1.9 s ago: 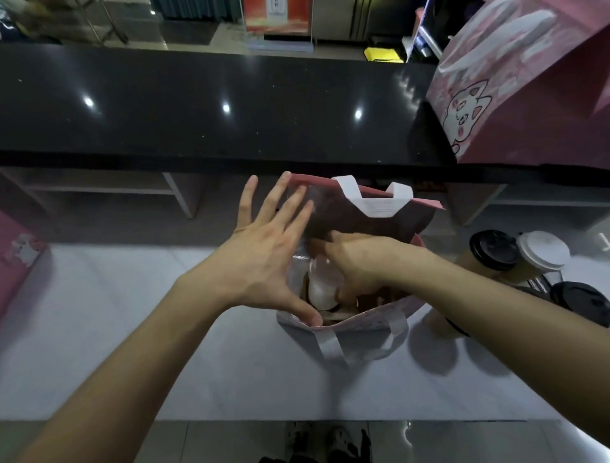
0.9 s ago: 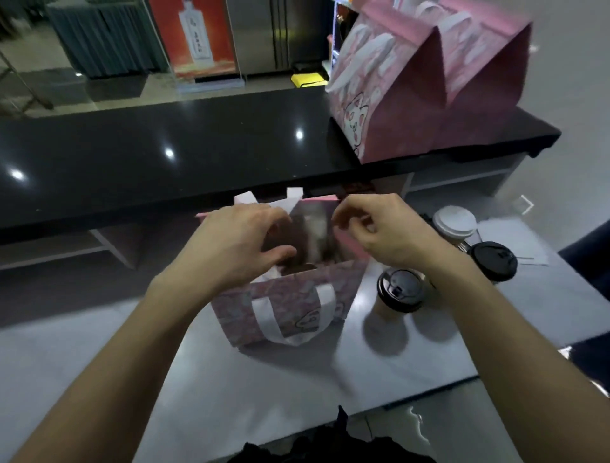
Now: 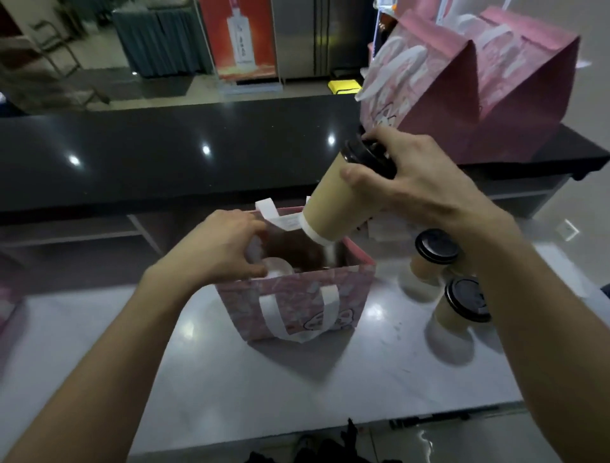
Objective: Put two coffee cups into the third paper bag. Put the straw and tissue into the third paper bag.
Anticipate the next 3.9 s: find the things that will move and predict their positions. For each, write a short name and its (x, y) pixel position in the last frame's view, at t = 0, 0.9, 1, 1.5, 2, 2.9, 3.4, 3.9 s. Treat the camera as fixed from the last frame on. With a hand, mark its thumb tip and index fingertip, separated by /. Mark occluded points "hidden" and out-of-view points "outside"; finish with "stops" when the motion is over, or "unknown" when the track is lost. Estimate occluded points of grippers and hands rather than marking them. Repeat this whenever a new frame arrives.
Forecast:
paper coffee cup with black lid: (345, 194) (313, 260) (312, 267) (311, 281) (328, 263) stops
wrapped black straws: (459, 268) (459, 268) (459, 268) (459, 268) (474, 265) (488, 262) (529, 216) (530, 208)
left hand: (271, 271)/(271, 241) (279, 300)/(266, 200) (278, 301)/(267, 201) (282, 302)/(269, 200) (336, 247)/(331, 234) (472, 236)/(464, 227) (535, 203)/(534, 214) (523, 203)/(529, 213)
right hand: (345, 161)/(355, 155) (324, 272)/(300, 230) (322, 275)/(297, 232) (320, 287)/(297, 249) (380, 213)/(376, 208) (501, 270)/(518, 274) (539, 233)/(547, 238) (545, 214)/(544, 226)

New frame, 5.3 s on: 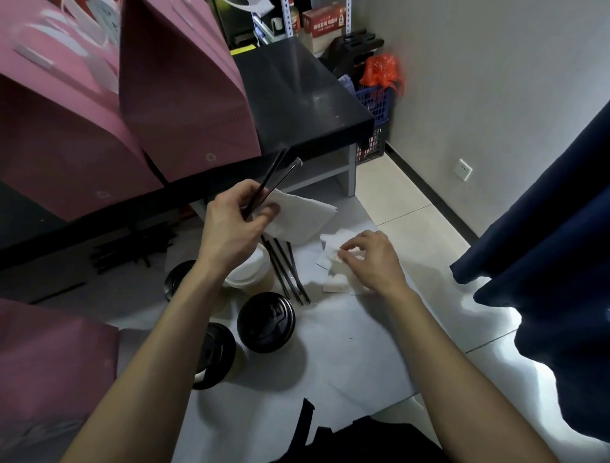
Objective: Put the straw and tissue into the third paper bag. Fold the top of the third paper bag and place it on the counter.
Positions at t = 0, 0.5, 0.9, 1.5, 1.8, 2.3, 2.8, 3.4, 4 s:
pink cat-print bag with white handles: (52, 372) (52, 372) (52, 372) (52, 372) (52, 372) (7, 391) outside outside outside
wrapped black straws: (269, 186) (298, 181) (269, 174) (129, 191) outside outside outside hidden hidden
white tissue: (297, 216) (319, 221) (322, 197) (225, 252) (123, 243) outside (12, 399) hidden hidden
left hand: (276, 206)/(270, 206) (301, 207)/(298, 203) (275, 171)/(289, 191) (194, 204)/(194, 201) outside/(2, 212) outside outside outside outside
right hand: (342, 252)/(344, 252) (336, 190)/(327, 208) (338, 189)/(335, 192) (201, 223)/(204, 229) (73, 236)/(83, 239) outside outside outside outside

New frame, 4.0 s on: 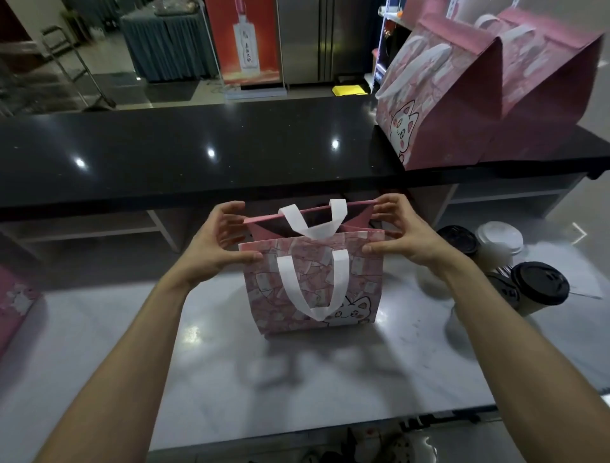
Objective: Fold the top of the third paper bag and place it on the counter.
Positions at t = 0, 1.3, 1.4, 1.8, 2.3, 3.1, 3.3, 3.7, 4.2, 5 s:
pink cat-print bag with white handles: (315, 272) (315, 276) (316, 276) (316, 278) (318, 279) (317, 292) (317, 291) (317, 289) (318, 276) (318, 284)
left hand: (265, 258)/(250, 210) (265, 248)/(254, 237) (266, 246)/(256, 239) (268, 245)/(268, 226) (262, 246)/(260, 238) (265, 302)/(269, 248) (263, 306)/(270, 251) (260, 330)/(268, 269) (264, 311)/(272, 284) (309, 257)/(309, 239)
right hand: (363, 251)/(372, 206) (359, 248)/(376, 240) (360, 248)/(377, 240) (364, 246)/(368, 237) (372, 245)/(375, 245) (363, 289)/(362, 231) (365, 310)/(364, 251) (363, 330)/(362, 282) (358, 309)/(362, 288) (328, 253)/(333, 245)

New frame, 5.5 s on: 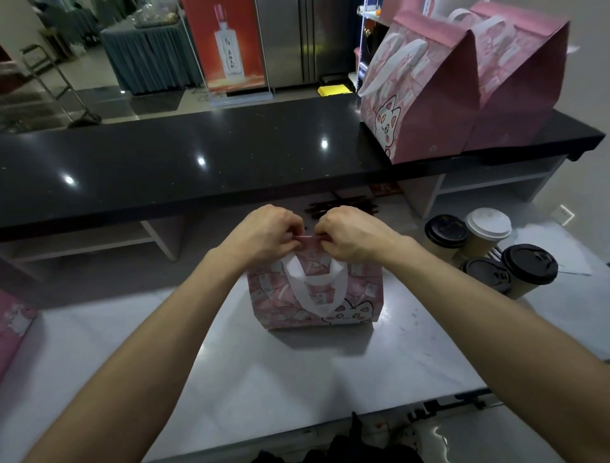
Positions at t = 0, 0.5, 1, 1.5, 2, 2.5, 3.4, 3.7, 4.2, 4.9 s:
pink cat-print bag with white handles: (315, 281) (320, 280) (318, 284) (316, 292) (314, 281) (315, 170) (339, 119) (349, 111) (344, 112) (341, 102)
left hand: (300, 242)/(298, 239) (278, 240)/(281, 222) (263, 243)/(270, 240) (239, 289)/(252, 260) (314, 362)/(280, 289) (308, 272)/(264, 165) (338, 163)/(306, 111) (346, 151)/(314, 104) (334, 154)/(299, 109) (87, 324)/(84, 303)
right hand: (322, 241)/(330, 248) (359, 212)/(355, 204) (367, 254)/(374, 255) (350, 333)/(362, 293) (336, 348)/(348, 278) (339, 265)/(367, 169) (366, 187)/(376, 154) (380, 237)/(382, 216) (374, 251)/(378, 228) (177, 310)/(186, 281)

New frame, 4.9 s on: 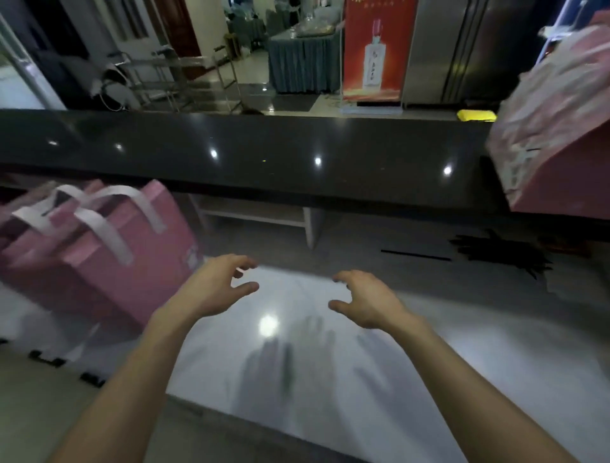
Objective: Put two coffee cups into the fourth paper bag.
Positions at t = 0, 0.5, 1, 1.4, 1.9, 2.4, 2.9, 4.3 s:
pink cat-print bag with white handles: (133, 253) (64, 269) (124, 266) (297, 300) (535, 363) (580, 341) (590, 347) outside
paper coffee cup with black lid: outside outside outside outside outside outside outside (541, 349)
left hand: (258, 284)/(256, 265) (35, 252)/(39, 240) (44, 254)/(48, 244) (191, 244)/(196, 234) (405, 301)/(404, 281) (474, 285)/(470, 266) (507, 273)/(494, 267) (571, 408)/(539, 272)
right hand: (328, 301)/(335, 275) (80, 236)/(139, 236) (166, 229)/(168, 227) (333, 248)/(323, 238) (573, 285)/(560, 279) outside/(589, 240) outside (573, 385)/(537, 313)

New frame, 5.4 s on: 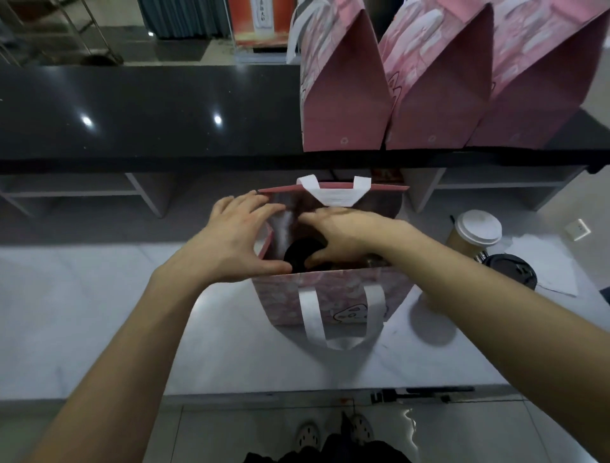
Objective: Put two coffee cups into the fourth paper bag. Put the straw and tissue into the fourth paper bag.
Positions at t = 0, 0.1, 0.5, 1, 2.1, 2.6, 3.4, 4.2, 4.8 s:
pink cat-print bag with white handles: (334, 267) (339, 267) (348, 266) (348, 266) (341, 257) (338, 259) (336, 258) (316, 263) (316, 263)
paper coffee cup with black lid: (429, 302) (429, 302) (429, 302) (461, 231) (358, 212) (355, 259) (348, 263) (366, 259) (381, 256)
left hand: (294, 265)/(285, 199) (295, 242)/(292, 200) (365, 230)/(364, 213) (351, 229)/(352, 211) (349, 274)/(319, 176) (349, 288)/(324, 186) (351, 281)/(326, 186) (450, 236)/(441, 223) (484, 234)/(475, 226)
right hand: (307, 263)/(298, 225) (321, 237)/(314, 217) (443, 252)/(430, 224) (439, 241)/(463, 214) (360, 243)/(335, 189) (365, 257)/(345, 223) (356, 269)/(354, 249) (571, 246)/(546, 241) (498, 262)/(504, 267)

